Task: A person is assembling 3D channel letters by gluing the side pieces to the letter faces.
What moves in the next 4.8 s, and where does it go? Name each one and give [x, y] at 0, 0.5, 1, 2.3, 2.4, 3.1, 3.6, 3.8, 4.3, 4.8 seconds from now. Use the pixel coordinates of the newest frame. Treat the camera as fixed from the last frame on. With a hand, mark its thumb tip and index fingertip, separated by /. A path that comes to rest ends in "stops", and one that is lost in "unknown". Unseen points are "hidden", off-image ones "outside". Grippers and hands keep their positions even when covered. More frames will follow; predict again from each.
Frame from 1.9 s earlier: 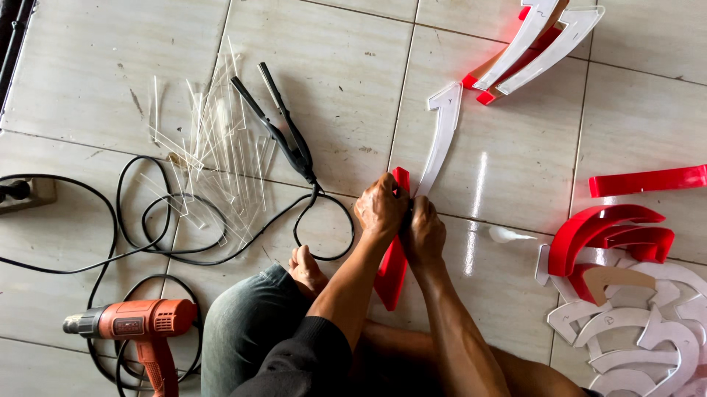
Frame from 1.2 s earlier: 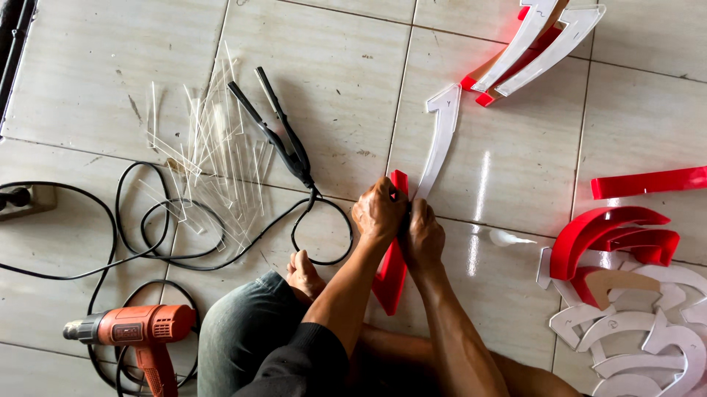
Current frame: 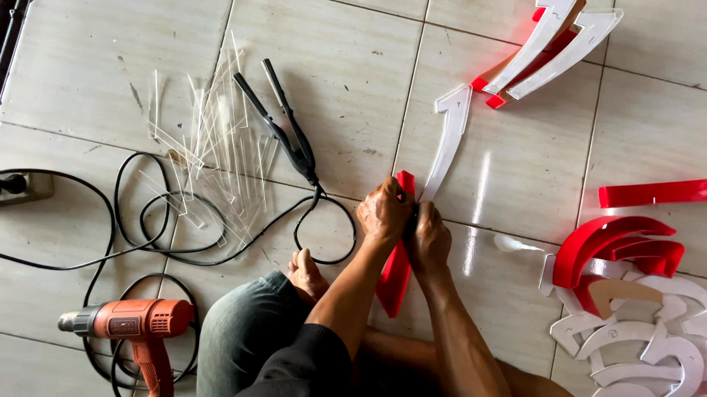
right hand: [411, 221]/[417, 214] [412, 221]/[418, 214] [413, 220]/[418, 214] [412, 220]/[417, 213] [412, 219]/[418, 214] [413, 221]/[418, 213] [414, 219]/[418, 214] [414, 219]/[418, 212] [423, 209]/[402, 179] [423, 213]/[410, 171]

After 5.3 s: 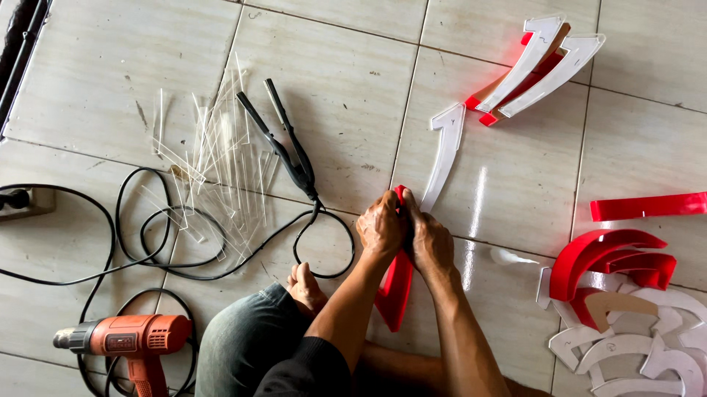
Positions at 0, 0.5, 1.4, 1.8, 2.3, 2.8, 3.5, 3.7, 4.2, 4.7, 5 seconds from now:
red channel letter shell: [398, 268] [399, 268] [398, 269] [396, 271] [391, 285] [396, 278] [370, 212] stops
white letter face shaped like a 1: [446, 154] [446, 154] [446, 154] [446, 154] [446, 154] [446, 154] [446, 154] [441, 170] [438, 187] stops
small clear acrylic strip: hidden hidden hidden hidden hidden [425, 234] [476, 264] [476, 268] hidden hidden hidden
left hand: [405, 200]/[396, 210] [404, 206]/[395, 211] [405, 211]/[398, 211] [406, 214]/[399, 213] [394, 224]/[392, 222] [408, 271]/[380, 241] [412, 226]/[425, 216] [412, 245]/[423, 241] [413, 251]/[416, 241] stops
right hand: [421, 224]/[403, 189] [418, 231]/[413, 203] [416, 239]/[418, 208] [410, 245]/[420, 209] [410, 252]/[408, 229] [429, 249]/[428, 238] [487, 259]/[476, 254] [487, 262]/[477, 259] [438, 234]/[436, 238] [434, 242]/[439, 223] [428, 247]/[433, 236]

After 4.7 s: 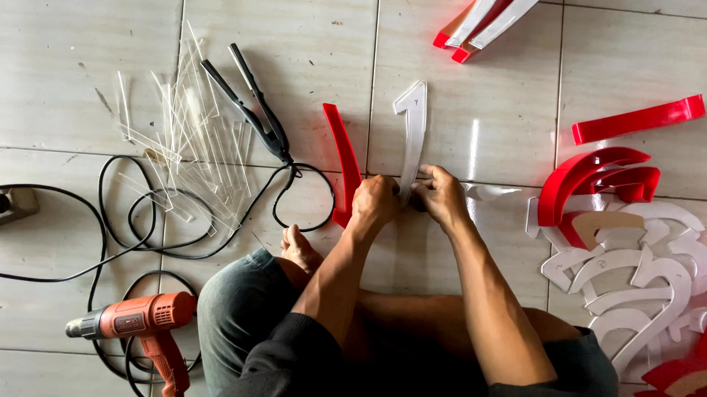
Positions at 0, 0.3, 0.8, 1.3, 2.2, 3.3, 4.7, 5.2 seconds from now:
right hand: [416, 187]/[420, 169] [411, 193]/[415, 182] [408, 194]/[411, 188] stops

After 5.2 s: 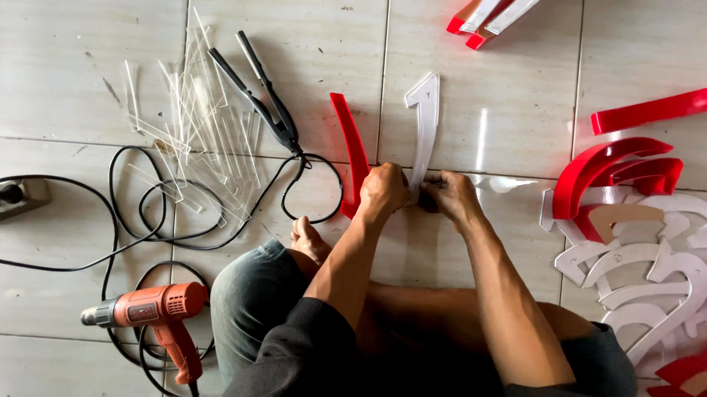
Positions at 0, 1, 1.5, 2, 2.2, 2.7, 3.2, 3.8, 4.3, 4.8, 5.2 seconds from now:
small white glue bottle: [503, 184] [503, 184] [496, 186] [432, 237] [431, 237] [433, 234] [439, 234] [489, 177] stops
right hand: [418, 185]/[421, 180] [484, 225]/[497, 242] [481, 195]/[485, 186] [428, 251]/[436, 251] [426, 246]/[430, 249] [427, 236]/[426, 243] [429, 232]/[432, 242] [479, 185]/[483, 170] [471, 221]/[473, 217] [415, 190]/[429, 188] [410, 189]/[424, 186]

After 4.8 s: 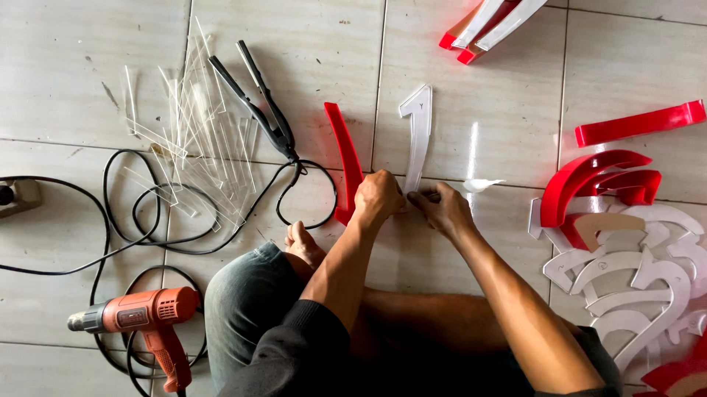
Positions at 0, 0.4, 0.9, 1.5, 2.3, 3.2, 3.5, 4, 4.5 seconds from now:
white letter face shaped like a 1: [420, 138] [420, 136] [420, 137] [420, 139] [415, 134] [437, 200] [429, 230] stops
small white glue bottle: [477, 185] [477, 185] [477, 185] [478, 186] [376, 134] stops
left hand: [395, 202]/[395, 198] [394, 199]/[390, 193] [394, 198]/[391, 194] [395, 197]/[397, 197] [361, 171]/[371, 169] [379, 190]/[385, 186] [404, 191]/[407, 181] [422, 185]/[424, 177] [424, 187]/[422, 179]
right hand: [407, 196]/[421, 195] [403, 196]/[416, 193] [405, 195]/[418, 194] [464, 204]/[486, 195] [372, 143]/[372, 129] [438, 218]/[455, 212] [416, 222]/[439, 214] [420, 211]/[437, 197] [422, 206]/[434, 196]

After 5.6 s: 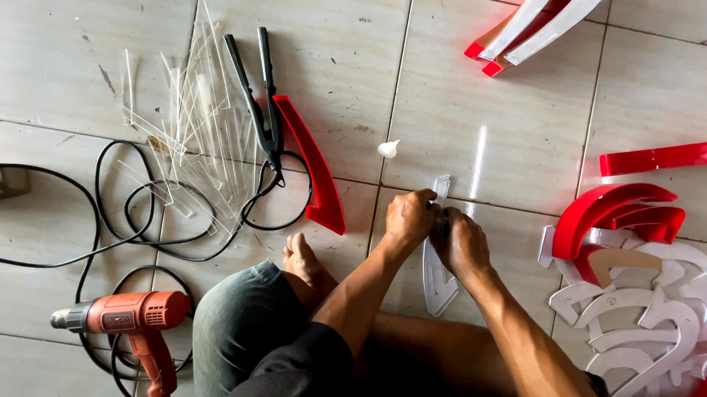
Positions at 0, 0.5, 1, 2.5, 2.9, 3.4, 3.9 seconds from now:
small white glue bottle: [388, 149] [388, 149] [388, 149] [388, 149] [455, 154] [463, 238] [444, 232]
right hand: [431, 231]/[443, 217] [434, 230]/[443, 220] [435, 233]/[444, 222] [392, 170]/[400, 138] [445, 165]/[449, 150] [465, 254]/[465, 245] [450, 238]/[452, 240]

